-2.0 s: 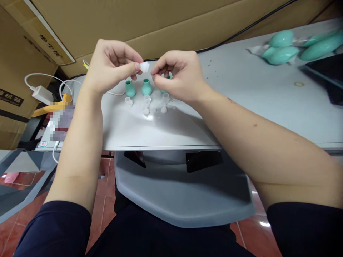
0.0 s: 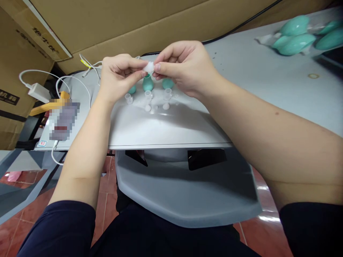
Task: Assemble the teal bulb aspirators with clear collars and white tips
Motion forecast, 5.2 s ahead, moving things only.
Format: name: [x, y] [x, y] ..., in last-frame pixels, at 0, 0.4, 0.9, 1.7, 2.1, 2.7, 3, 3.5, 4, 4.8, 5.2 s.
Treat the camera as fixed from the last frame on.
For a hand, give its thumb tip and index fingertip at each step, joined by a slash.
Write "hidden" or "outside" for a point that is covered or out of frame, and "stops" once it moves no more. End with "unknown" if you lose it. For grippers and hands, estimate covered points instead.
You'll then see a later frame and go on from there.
white tip: [149, 68] [150, 70] [151, 73] [147, 73] [127, 100] [129, 111] stops
clear collar: [129, 99] [129, 99] [129, 99] [129, 99] [129, 99] [129, 99] [129, 99] [129, 97] [132, 72] [146, 65] [147, 65]
left hand: [151, 70]/[144, 67] [153, 74]/[143, 69] [152, 75]/[146, 72] [146, 74]/[144, 74] [124, 102]/[127, 100] [126, 111]/[124, 107] [126, 99]/[124, 94] [129, 104]/[130, 101] [157, 103]/[157, 84] [152, 65]/[150, 53] [153, 65]/[150, 57]
right hand: [150, 68]/[156, 64] [148, 71]/[153, 66] [147, 72]/[153, 68] [145, 81]/[150, 71] [144, 92]/[138, 92] [139, 105]/[142, 106] [140, 105]/[142, 110] [142, 98]/[142, 104] [144, 74]/[150, 77] [153, 65]/[149, 66] [149, 67]/[149, 67]

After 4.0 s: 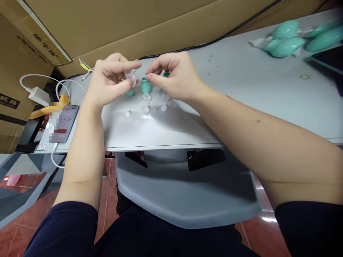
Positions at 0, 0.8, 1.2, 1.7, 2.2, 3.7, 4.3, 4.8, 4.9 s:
clear collar: [130, 76] [143, 69] [144, 69] [144, 71] [144, 71] [145, 76] [154, 60] [152, 65] [153, 65]
left hand: [155, 105]/[154, 87] [150, 69]/[147, 57] [151, 69]/[148, 61] [151, 74]/[145, 65] [145, 73]/[146, 63] [150, 70]/[143, 81] [136, 66]/[129, 65] [134, 90]/[131, 84] [134, 86]/[130, 83]
right hand: [142, 78]/[148, 80] [151, 68]/[146, 70] [147, 70]/[147, 70] [139, 73]/[150, 73] [140, 79]/[143, 72] [138, 81]/[146, 81] [150, 62]/[161, 65] [144, 67]/[159, 66] [145, 67]/[160, 67]

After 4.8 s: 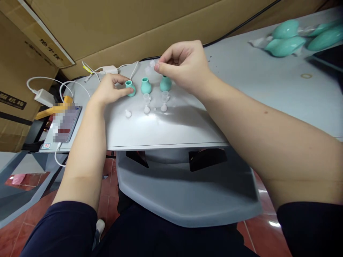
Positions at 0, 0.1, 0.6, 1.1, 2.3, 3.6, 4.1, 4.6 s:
teal bulb: [131, 89] [131, 87] [126, 74] [128, 75] [132, 81] [136, 85] [128, 79] [131, 81]
clear collar: [152, 66] [152, 66] [151, 67] [151, 68] [146, 77] [149, 81] [142, 73] [145, 77]
left hand: [135, 91]/[132, 85] [135, 87]/[131, 85] [129, 66]/[130, 62] [130, 67]/[132, 71] [143, 82]/[138, 83] [150, 85]/[145, 82] [141, 80]/[140, 74] [147, 83]/[143, 77]
right hand: [144, 68]/[159, 67] [145, 68]/[159, 68] [149, 71]/[161, 64] [145, 70]/[155, 60] [145, 82]/[147, 77] [145, 88]/[151, 81] [137, 88]/[143, 73] [132, 116]/[128, 116]

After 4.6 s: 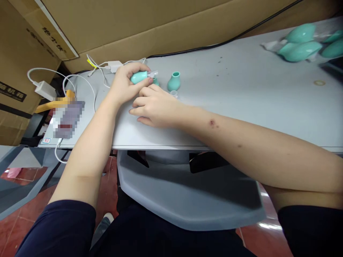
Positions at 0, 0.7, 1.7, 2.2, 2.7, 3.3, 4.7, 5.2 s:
teal bulb: [139, 77] [136, 76] [138, 76] [139, 77] [139, 79] [141, 81] [134, 80] [136, 84]
white tip: hidden hidden [163, 62] [162, 67] [160, 72] [160, 73] [125, 57] [128, 60]
clear collar: [152, 74] [148, 71] [150, 70] [151, 71] [152, 73] [153, 75] [128, 68] hidden
left hand: [154, 81]/[150, 74] [150, 79]/[145, 73] [154, 77]/[149, 71] [156, 78]/[154, 69] [156, 82]/[154, 71] [158, 84]/[156, 71] [141, 69]/[122, 63] unknown
right hand: [137, 115]/[132, 114] [138, 102]/[135, 108] [160, 66]/[164, 59] [157, 70]/[160, 66] [156, 83]/[160, 69] [153, 80]/[160, 71] [150, 90]/[144, 72] [159, 86]/[157, 88]

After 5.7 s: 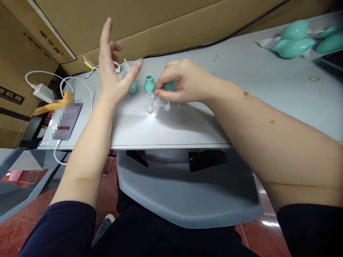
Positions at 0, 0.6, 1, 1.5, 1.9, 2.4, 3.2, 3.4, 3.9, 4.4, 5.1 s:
white tip: [150, 109] [150, 109] [150, 109] [151, 108] [149, 99] [148, 75] [151, 73] [151, 71] [152, 72] [153, 74] [152, 70]
right hand: [154, 95]/[159, 99] [152, 98]/[157, 102] [155, 99]/[155, 103] [157, 105]/[157, 110] [162, 106]/[160, 114] [157, 91]/[158, 91] [151, 70]/[155, 69] [151, 73]/[155, 68] [147, 68]/[156, 70] [152, 75]/[160, 70] [150, 64]/[158, 67]

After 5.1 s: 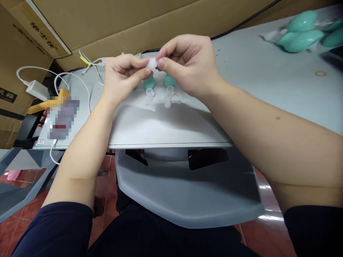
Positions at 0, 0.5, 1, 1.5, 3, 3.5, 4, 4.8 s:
white tip: [152, 64] [153, 69] [154, 72] [150, 74] [146, 106] stops
clear collar: [150, 94] [150, 94] [150, 94] [150, 94] [149, 93] [148, 78] [148, 72] [150, 71]
left hand: [155, 72]/[147, 67] [154, 77]/[145, 73] [156, 78]/[146, 79] [146, 74]/[143, 74] [150, 98]/[152, 94] [153, 75]/[153, 67] [149, 71]/[152, 56] [152, 67]/[151, 58]
right hand: [149, 58]/[157, 61] [153, 69]/[158, 63] [151, 75]/[160, 67] [150, 75]/[159, 75] [156, 100]/[162, 104] [151, 91]/[160, 95] [149, 76]/[157, 74] [146, 75]/[157, 71]

